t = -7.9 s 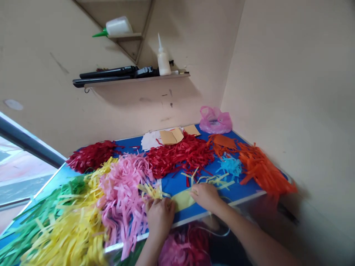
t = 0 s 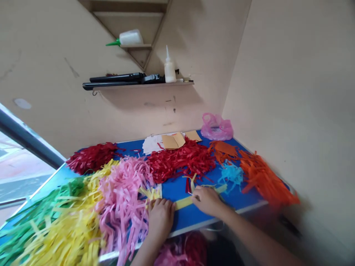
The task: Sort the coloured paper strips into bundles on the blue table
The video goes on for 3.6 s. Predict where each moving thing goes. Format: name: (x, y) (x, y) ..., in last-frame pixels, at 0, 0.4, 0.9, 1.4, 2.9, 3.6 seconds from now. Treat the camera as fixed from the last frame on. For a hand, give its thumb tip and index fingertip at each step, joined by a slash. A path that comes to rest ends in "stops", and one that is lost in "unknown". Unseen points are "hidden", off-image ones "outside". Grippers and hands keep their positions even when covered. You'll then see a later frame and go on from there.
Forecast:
left hand: (174, 202)/(172, 209) (175, 201)/(171, 209) (175, 201)/(175, 200) (177, 205)/(181, 206) (173, 209)/(181, 207) (174, 211)/(181, 208)
right hand: (193, 197)/(195, 201) (194, 197)/(196, 200) (197, 195)/(196, 192) (192, 199)/(193, 204) (195, 198)/(194, 196) (193, 204)/(192, 207)

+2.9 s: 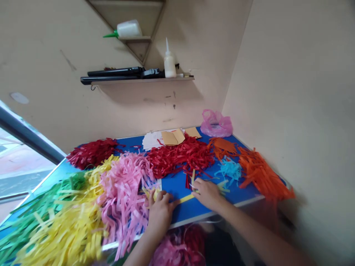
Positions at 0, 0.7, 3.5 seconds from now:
yellow fringed paper sheet: (186, 199) (183, 201) (168, 240)
left hand: (172, 204)/(180, 202) (174, 206)/(180, 203) (161, 225)/(165, 226)
right hand: (193, 193)/(193, 191) (192, 199)/(191, 202) (184, 162)/(184, 162)

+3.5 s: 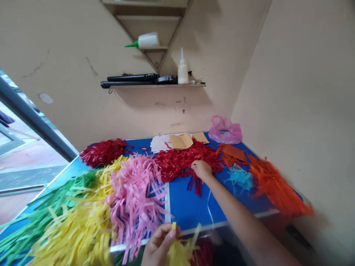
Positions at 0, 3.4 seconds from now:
yellow fringed paper sheet: (179, 245) (194, 265)
white string: (210, 207) (215, 249)
right hand: (192, 166)/(192, 166) (193, 254)/(196, 261)

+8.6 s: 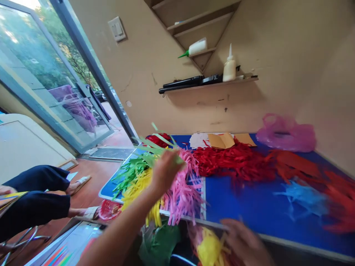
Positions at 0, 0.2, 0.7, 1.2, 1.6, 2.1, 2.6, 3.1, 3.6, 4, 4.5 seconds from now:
green fringed paper sheet: (164, 150) (219, 203) (225, 206) (225, 205) (223, 205) (227, 205) (235, 210) (230, 206) (230, 207) (230, 208) (238, 207)
left hand: (174, 162)/(176, 155) (210, 208)/(221, 199) (219, 215)/(227, 212) (207, 209)/(215, 211) (197, 200)/(208, 198) (212, 203)/(220, 202) (212, 214)/(227, 217) (219, 213)/(223, 213) (218, 200)/(217, 203) (217, 199)/(215, 203) (219, 207)/(224, 209)
right hand: (221, 236)/(217, 224) (212, 218)/(212, 216) (295, 236)/(301, 228) (244, 221)/(234, 216) (252, 218)/(236, 209) (243, 239)/(229, 220) (271, 212)/(270, 210) (242, 218)/(236, 219) (242, 207)/(245, 211) (241, 205)/(244, 211) (257, 203)/(255, 194)

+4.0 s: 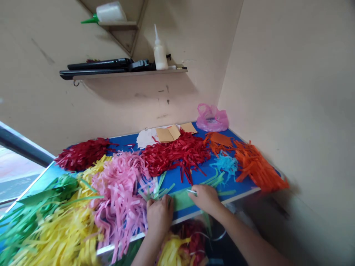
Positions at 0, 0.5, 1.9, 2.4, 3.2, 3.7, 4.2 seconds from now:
white string: (216, 239) hidden (233, 175) (225, 183) (189, 223) (185, 213) (196, 205)
pink and red paper tassel bundle: (194, 241) hidden hidden hidden hidden (184, 243) (192, 245)
left hand: (170, 197)/(169, 201) (172, 204)/(176, 204) (177, 210)/(177, 207) (175, 210)/(177, 207) (176, 209)/(177, 208) (175, 208)/(176, 204) (178, 211)/(178, 204)
right hand: (191, 191)/(194, 195) (201, 184)/(199, 177) (231, 157)/(223, 158) unknown

